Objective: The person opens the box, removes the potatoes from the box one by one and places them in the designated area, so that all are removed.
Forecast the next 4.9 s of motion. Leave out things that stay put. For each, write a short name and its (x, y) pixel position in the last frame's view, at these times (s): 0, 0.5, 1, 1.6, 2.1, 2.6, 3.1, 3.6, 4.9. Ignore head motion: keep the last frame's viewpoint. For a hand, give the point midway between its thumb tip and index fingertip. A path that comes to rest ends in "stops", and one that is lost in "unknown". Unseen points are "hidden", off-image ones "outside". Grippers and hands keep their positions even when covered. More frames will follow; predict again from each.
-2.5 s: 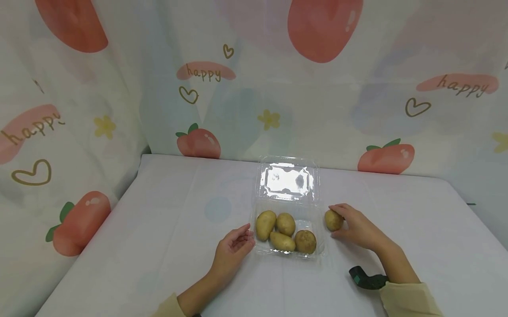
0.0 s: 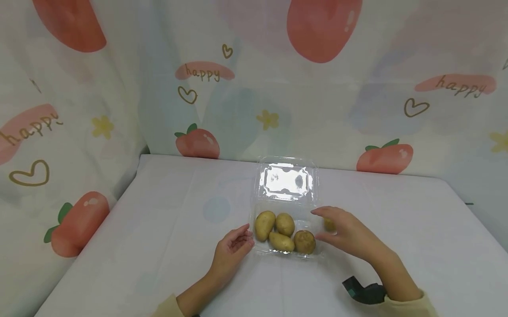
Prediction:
round brown potato: (305, 242) (305, 242) (305, 242) (305, 242) (303, 239) (304, 238) (304, 236) (304, 235) (316, 222)
right hand: (322, 225) (317, 230) (314, 236) (311, 239) (310, 238) (309, 238) (310, 237) (309, 237) (322, 223)

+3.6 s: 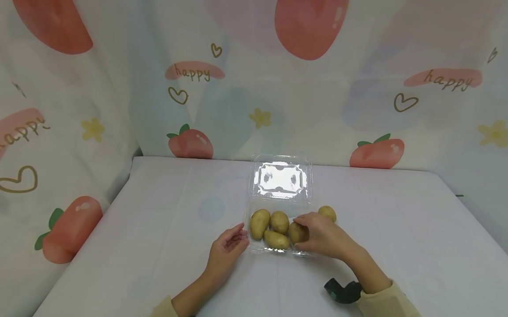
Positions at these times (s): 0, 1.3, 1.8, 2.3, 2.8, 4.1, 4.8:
round brown potato: (298, 232) (310, 218) (318, 213) (328, 210) (341, 207) (350, 215) (347, 217)
right hand: (304, 233) (316, 220) (324, 216) (334, 212) (346, 207) (353, 215) (350, 217)

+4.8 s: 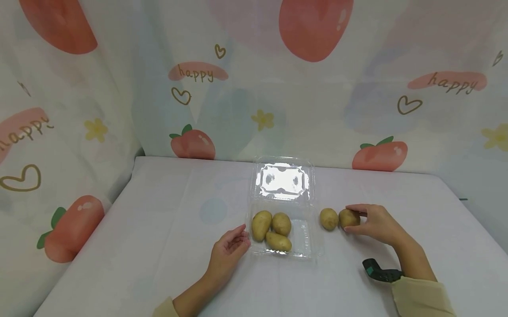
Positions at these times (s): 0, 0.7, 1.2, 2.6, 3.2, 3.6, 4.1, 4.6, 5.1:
right hand: (353, 219) (353, 219) (354, 218) (352, 215) (339, 217) (327, 219) (314, 223) (304, 224) (301, 223)

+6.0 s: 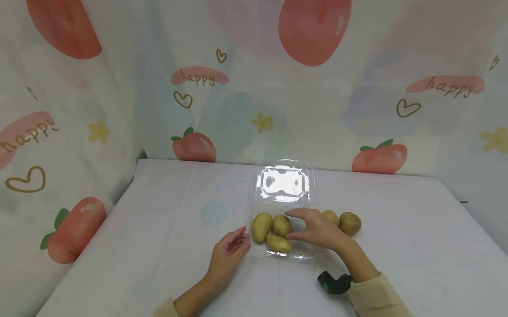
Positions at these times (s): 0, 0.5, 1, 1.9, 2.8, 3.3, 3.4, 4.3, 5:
oval yellow potato: (282, 226) (282, 226) (282, 226) (281, 226) (282, 226) (283, 226) (283, 226) (285, 220) (289, 215)

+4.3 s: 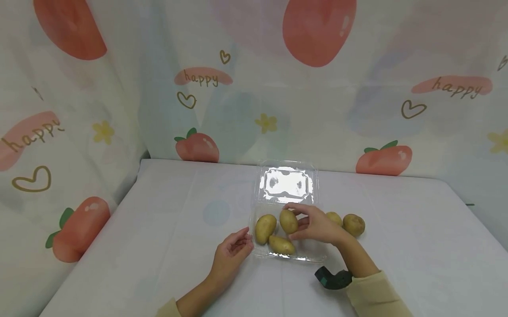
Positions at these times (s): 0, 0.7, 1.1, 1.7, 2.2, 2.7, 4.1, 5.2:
oval yellow potato: (288, 221) (292, 217) (296, 213) (303, 211) (312, 209) (325, 208) (359, 208) (373, 216)
right hand: (295, 223) (298, 218) (302, 214) (309, 212) (317, 211) (330, 209) (363, 208) (379, 214)

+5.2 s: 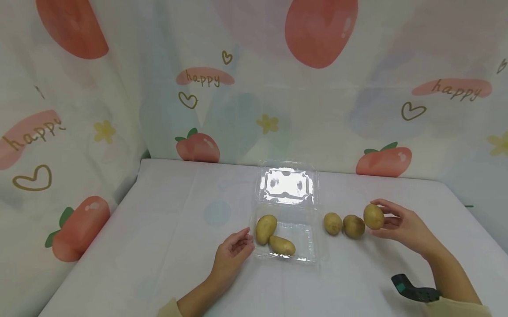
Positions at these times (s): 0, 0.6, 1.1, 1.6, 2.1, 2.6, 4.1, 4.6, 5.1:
oval yellow potato: (374, 217) (379, 225) (377, 227) (375, 229) stops
right hand: (379, 215) (384, 224) (382, 228) (378, 230) (378, 230) (378, 230) (376, 229) (378, 230) (375, 221)

